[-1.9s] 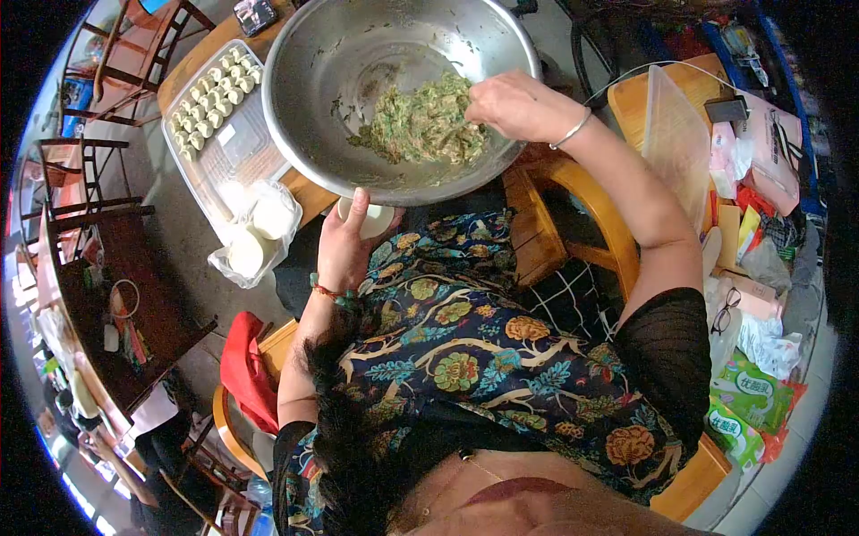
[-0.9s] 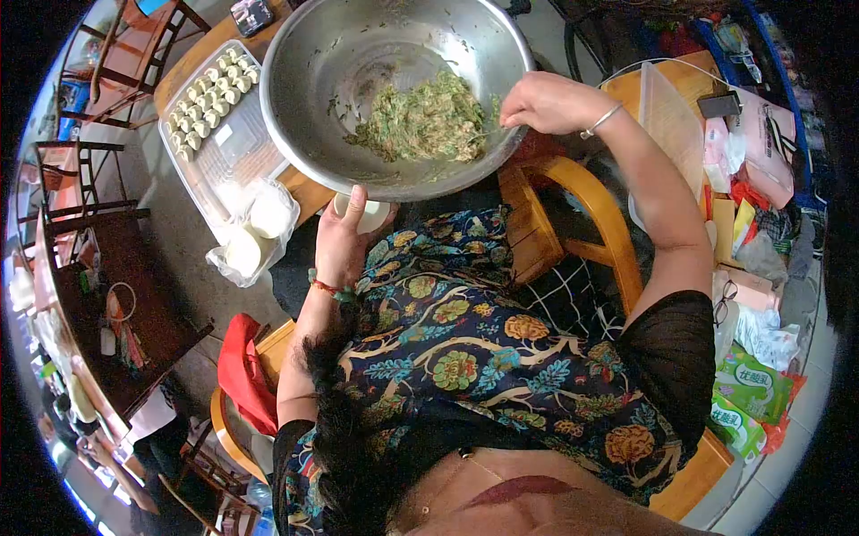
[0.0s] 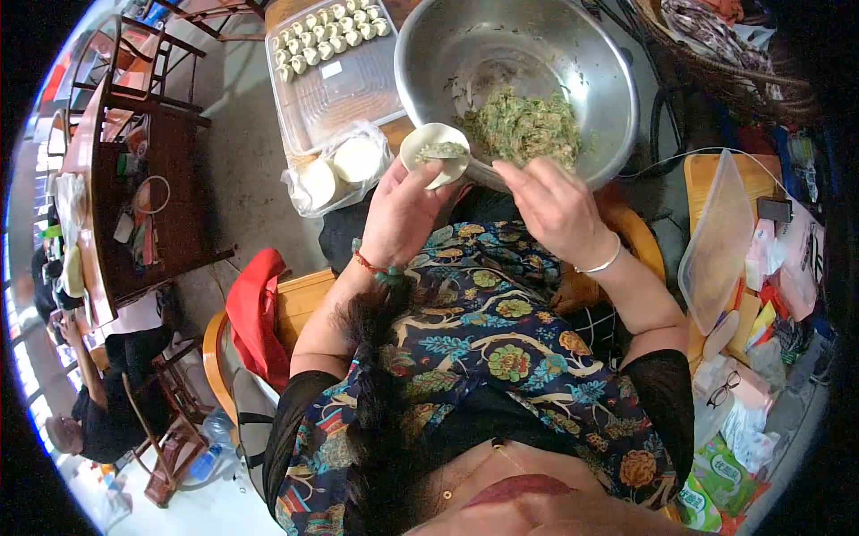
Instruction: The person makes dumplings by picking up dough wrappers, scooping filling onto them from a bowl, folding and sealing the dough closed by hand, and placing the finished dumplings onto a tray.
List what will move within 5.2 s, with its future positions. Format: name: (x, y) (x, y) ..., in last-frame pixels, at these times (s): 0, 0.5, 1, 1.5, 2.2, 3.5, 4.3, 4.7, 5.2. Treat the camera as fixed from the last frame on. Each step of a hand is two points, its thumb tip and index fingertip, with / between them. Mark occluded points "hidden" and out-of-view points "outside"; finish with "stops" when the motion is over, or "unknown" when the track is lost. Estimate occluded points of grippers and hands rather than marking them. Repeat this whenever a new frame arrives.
metal spoon: (464, 155) (473, 134) (474, 147) (587, 155) (591, 167) (480, 161) (478, 171) (482, 160) (565, 148)
left hand: (434, 162)/(441, 134) (424, 156)/(433, 129) (400, 145)/(428, 131) (396, 142)/(432, 135) (393, 140)/(433, 135) (427, 158)/(443, 143) (405, 151)/(442, 145) (402, 150)/(434, 139) (390, 150)/(425, 140)
right hand: (518, 188)/(504, 167) (520, 164)/(509, 153) (522, 166)/(513, 155) (613, 167)/(609, 157) (622, 170)/(618, 166) (521, 182)/(516, 170) (517, 187)/(510, 172) (528, 177)/(516, 162) (585, 156)/(585, 160)

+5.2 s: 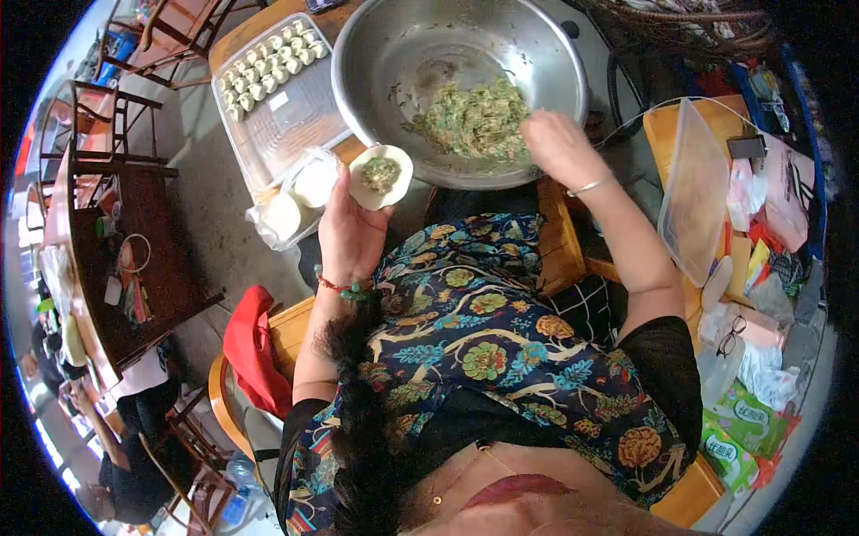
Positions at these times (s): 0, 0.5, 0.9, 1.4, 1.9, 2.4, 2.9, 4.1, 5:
round dough wrapper: (380, 177) (387, 178) (388, 186) (390, 191) (387, 180) (384, 185) (389, 185) (388, 186) (399, 184)
left hand: (337, 170)/(371, 154) (339, 168)/(384, 151) (349, 171)/(404, 162) (397, 192)/(407, 170) (372, 184)/(381, 172) (384, 187)/(382, 169) (384, 186)/(382, 176) (393, 188)/(392, 179) (388, 190)/(386, 182)
right hand: (535, 135)/(537, 139) (436, 206)/(423, 190) (408, 187)/(408, 175) (401, 180)/(406, 166) (405, 173)/(405, 165) (404, 173)/(404, 167) (403, 170)/(406, 166) (408, 186)/(411, 175) (404, 189)/(408, 173)

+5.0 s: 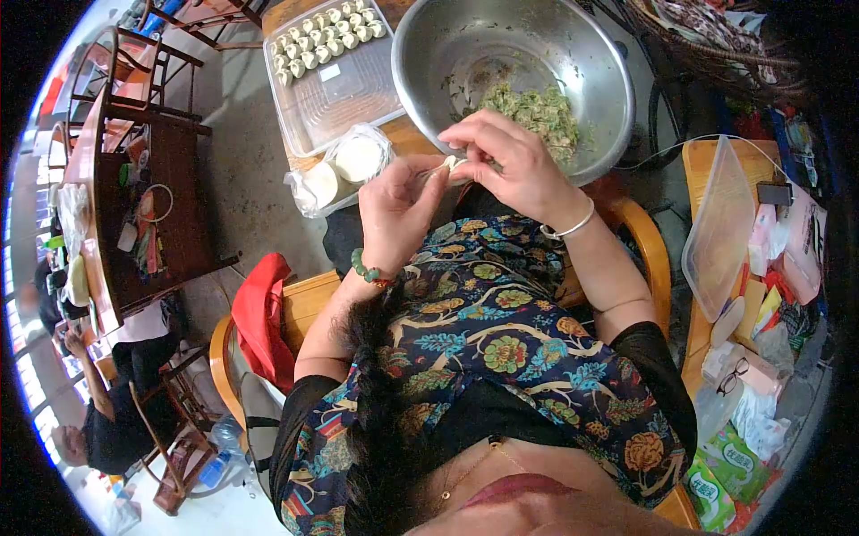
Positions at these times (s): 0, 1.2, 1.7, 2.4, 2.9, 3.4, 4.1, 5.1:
round dough wrapper: (450, 166) (450, 166) (455, 170) (454, 166) (454, 171) (440, 173) (433, 155) (382, 33)
left hand: (437, 171)/(436, 163) (432, 163)/(431, 152) (434, 166)/(433, 153) (390, 149)/(459, 150) (385, 153)/(459, 157) (396, 154)/(444, 147) (408, 159)/(431, 130) (345, 181)/(367, 158)
right hand: (456, 171)/(461, 157) (461, 167)/(464, 155) (458, 165)/(460, 155) (456, 163)/(455, 150) (446, 183)/(434, 168) (438, 173)/(421, 165) (439, 168)/(425, 131) (370, 22)/(376, 19)

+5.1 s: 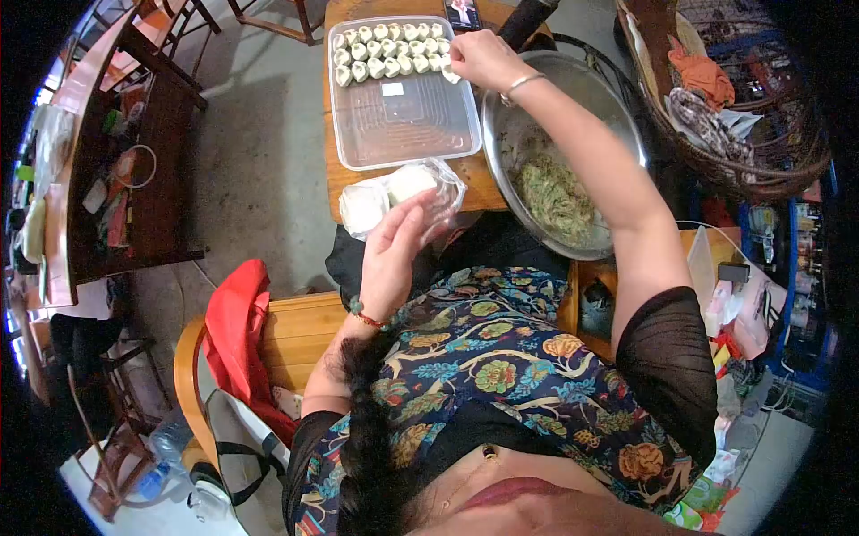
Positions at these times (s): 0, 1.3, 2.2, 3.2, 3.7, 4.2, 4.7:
metal spoon: hidden hidden hidden hidden (556, 212) (577, 204) (575, 205)
round dough wrapper: (452, 72) (474, 89) (474, 89) (474, 89) (474, 89) hidden hidden
round dough wrapper: hidden hidden (407, 186) (432, 185) (463, 232) (499, 245) (500, 244)
left hand: (414, 209)/(432, 192) (380, 221)/(390, 199) (365, 221)/(375, 199) (388, 197)/(429, 196) (468, 224)/(473, 223) (504, 239)/(507, 243) (504, 235)/(508, 240)
right hand: (451, 59)/(455, 58) (452, 128)/(453, 120) (413, 204)/(417, 189) (446, 213)/(434, 194) (569, 221)/(571, 214) (596, 210)/(593, 204) (594, 206)/(591, 203)

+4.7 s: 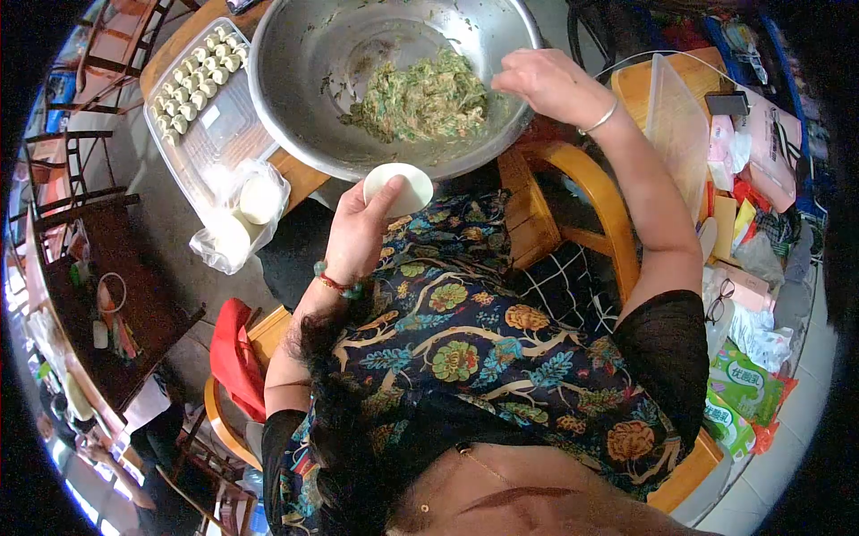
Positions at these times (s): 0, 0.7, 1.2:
metal spoon: (486, 92) (487, 114) (477, 111)
right hand: (511, 83)/(507, 82) (509, 107)/(504, 106) (505, 107)/(505, 107)

